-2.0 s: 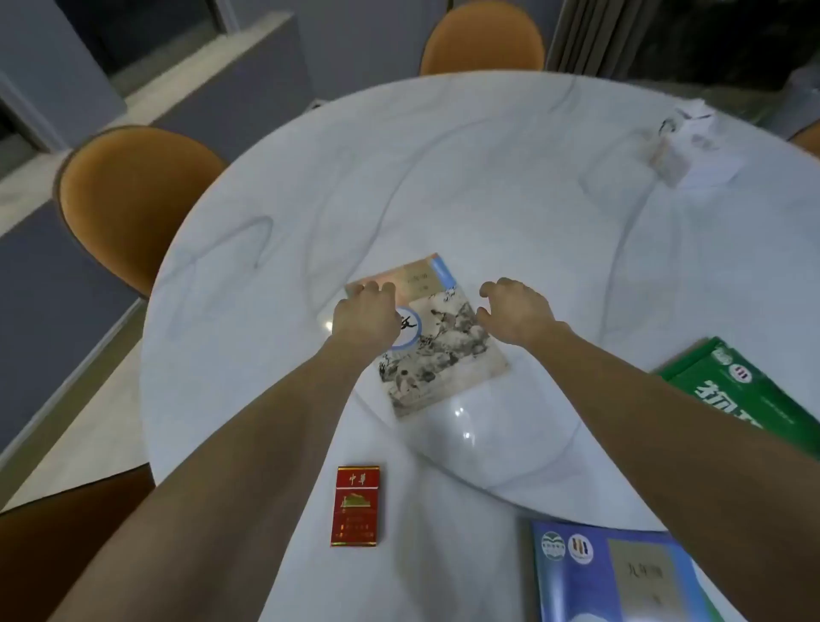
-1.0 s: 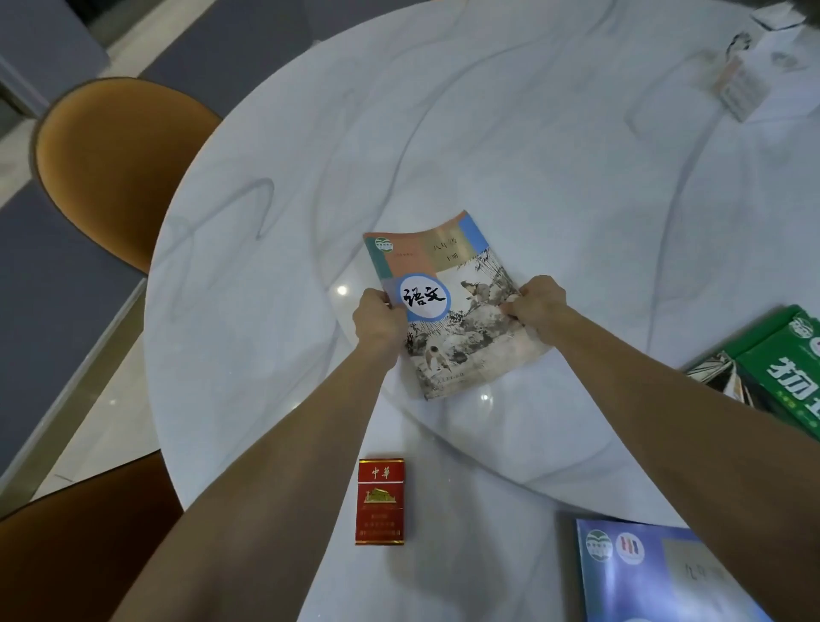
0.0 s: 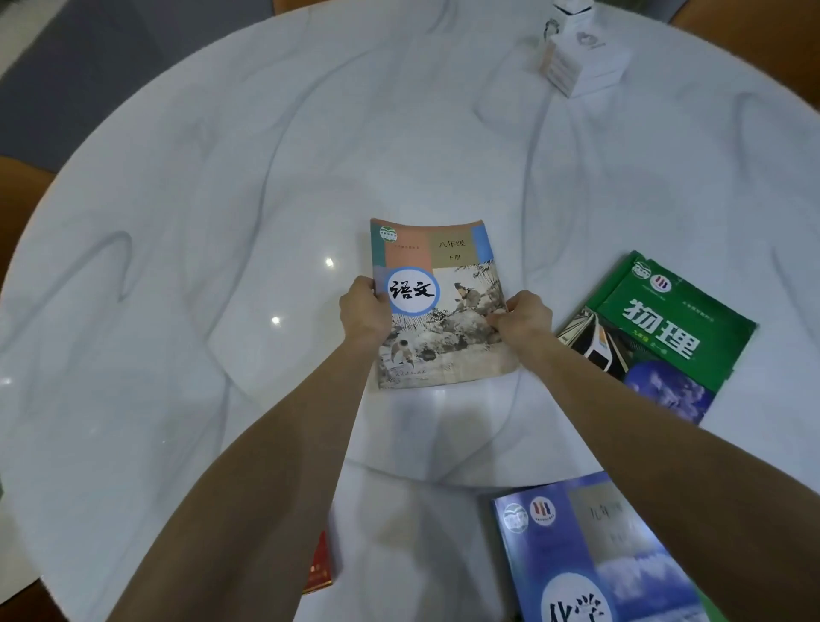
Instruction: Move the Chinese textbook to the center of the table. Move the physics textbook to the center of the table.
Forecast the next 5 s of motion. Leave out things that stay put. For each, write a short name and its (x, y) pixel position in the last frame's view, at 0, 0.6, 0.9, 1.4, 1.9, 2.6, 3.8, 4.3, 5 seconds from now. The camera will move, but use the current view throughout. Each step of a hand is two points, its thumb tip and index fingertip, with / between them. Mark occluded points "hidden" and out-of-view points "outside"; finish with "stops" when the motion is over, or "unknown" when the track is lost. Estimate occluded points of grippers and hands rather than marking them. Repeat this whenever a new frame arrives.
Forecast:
Chinese textbook with illustrated beige cover: (439, 304) (439, 306) (464, 311) (464, 311) (464, 311) (464, 311) hidden hidden hidden
worn dark green physics textbook: (651, 348) (651, 348) (651, 348) (651, 348) (657, 360) (649, 338) (436, 301) (440, 300) (449, 307)
left hand: (376, 293)/(373, 290) (387, 296)/(382, 289) (457, 277)/(446, 266) (574, 306)/(566, 289) (596, 323)/(574, 309) (576, 310)/(566, 315) (375, 306)/(371, 310) (377, 309)/(373, 324) (447, 293)/(436, 291)
right hand: (492, 316)/(503, 313) (502, 311)/(510, 316) (551, 298)/(557, 295) (690, 361)/(696, 349) (696, 397)/(713, 396) (725, 357)/(730, 332) (493, 292)/(494, 286) (501, 295)/(500, 301) (561, 305)/(560, 299)

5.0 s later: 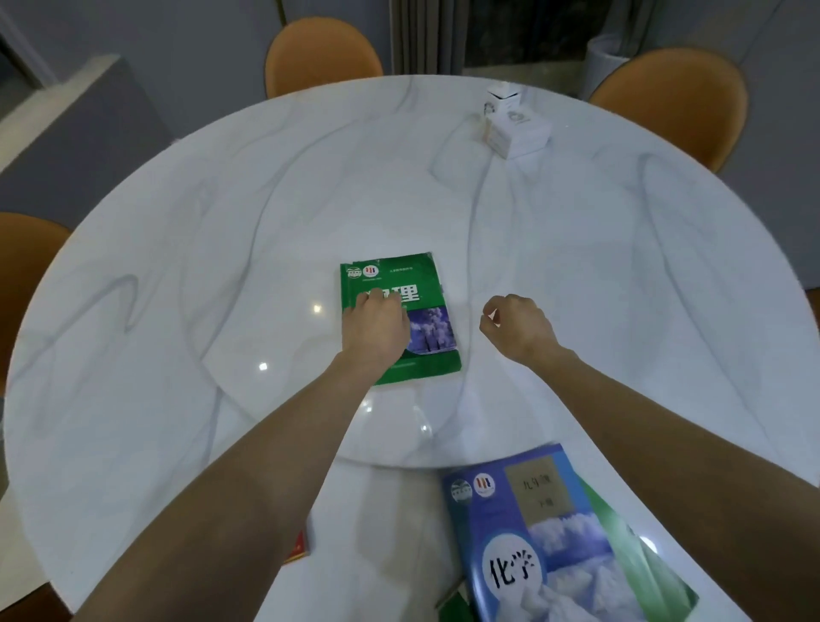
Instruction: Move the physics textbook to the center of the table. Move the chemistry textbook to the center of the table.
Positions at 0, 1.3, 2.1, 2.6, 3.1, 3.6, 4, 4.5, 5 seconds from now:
blue chemistry textbook: (538, 545) (545, 578) (504, 503) (421, 335) (403, 313) (403, 318) stops
left hand: (396, 307)/(389, 307) (484, 575)/(481, 565) (430, 478)/(431, 448) (348, 323)/(346, 306) (343, 299)/(342, 288) (354, 315)/(346, 316) (352, 317)/(343, 319) (433, 333)/(428, 324) (526, 455)/(515, 436)
right hand: (485, 313)/(487, 310) (600, 565)/(614, 556) (566, 497)/(574, 488) (470, 321)/(474, 311) (445, 300)/(446, 294) (446, 304)/(446, 307) (449, 306)/(453, 311) (499, 337)/(502, 328) (609, 504)/(612, 489)

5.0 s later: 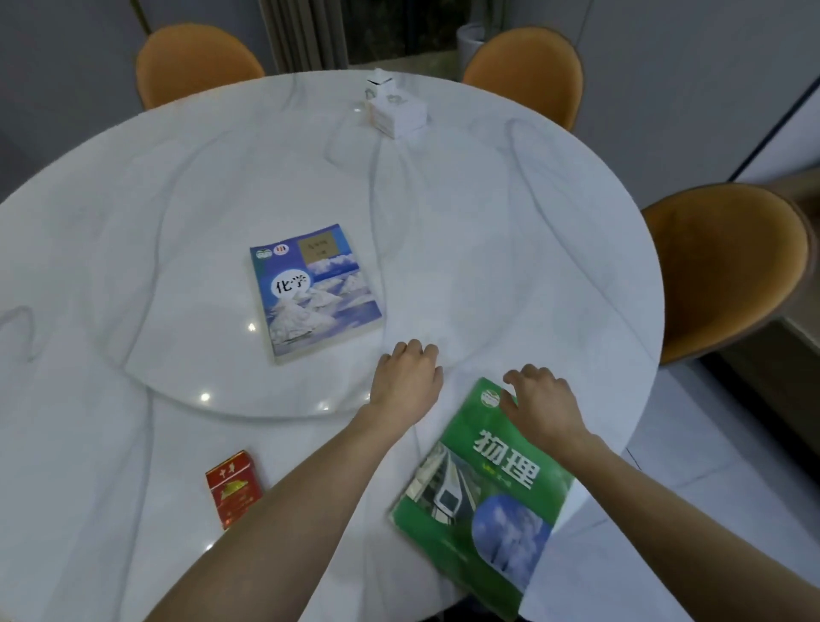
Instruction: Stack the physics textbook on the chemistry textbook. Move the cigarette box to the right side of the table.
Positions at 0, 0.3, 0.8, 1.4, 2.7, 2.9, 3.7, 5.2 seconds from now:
glossy bright green physics textbook: (487, 491) (487, 491) (501, 505) (450, 375) (320, 280) (321, 283) stops
left hand: (436, 363)/(428, 354) (454, 435)/(439, 418) (452, 461)/(446, 459) (387, 360)/(388, 360) (266, 289)/(269, 295) (265, 297)/(267, 302) (268, 296)/(262, 296) (260, 515)/(232, 469)
right hand: (505, 385)/(509, 377) (540, 475)/(547, 469) (552, 537)/(567, 514) (504, 375)/(507, 350) (364, 266)/(362, 258) (366, 269)/(364, 265) (350, 265)/(354, 263) (254, 482)/(254, 475)

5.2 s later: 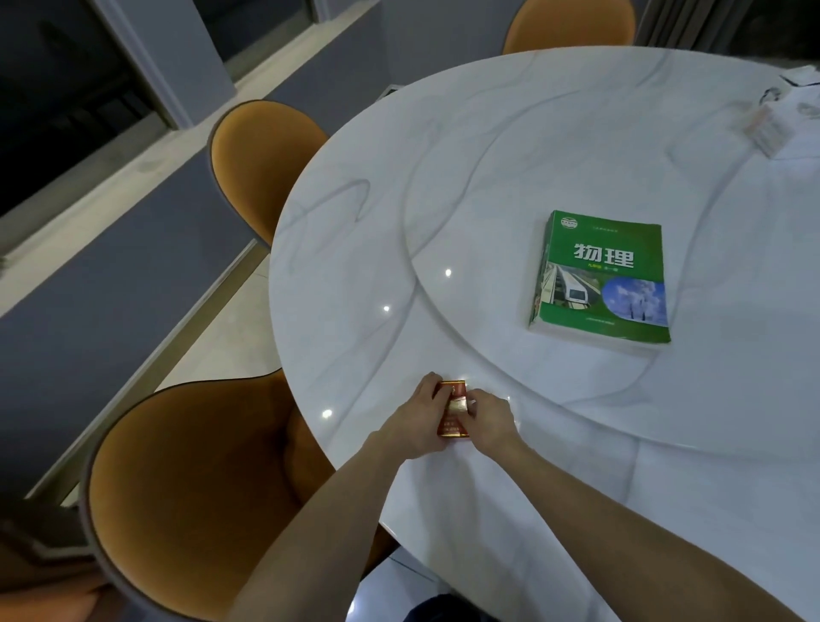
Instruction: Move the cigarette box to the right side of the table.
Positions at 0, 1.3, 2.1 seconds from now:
red cigarette box: (452, 408) outside outside
left hand: (456, 438)/(451, 387) outside outside
right hand: (464, 409)/(463, 403) outside outside

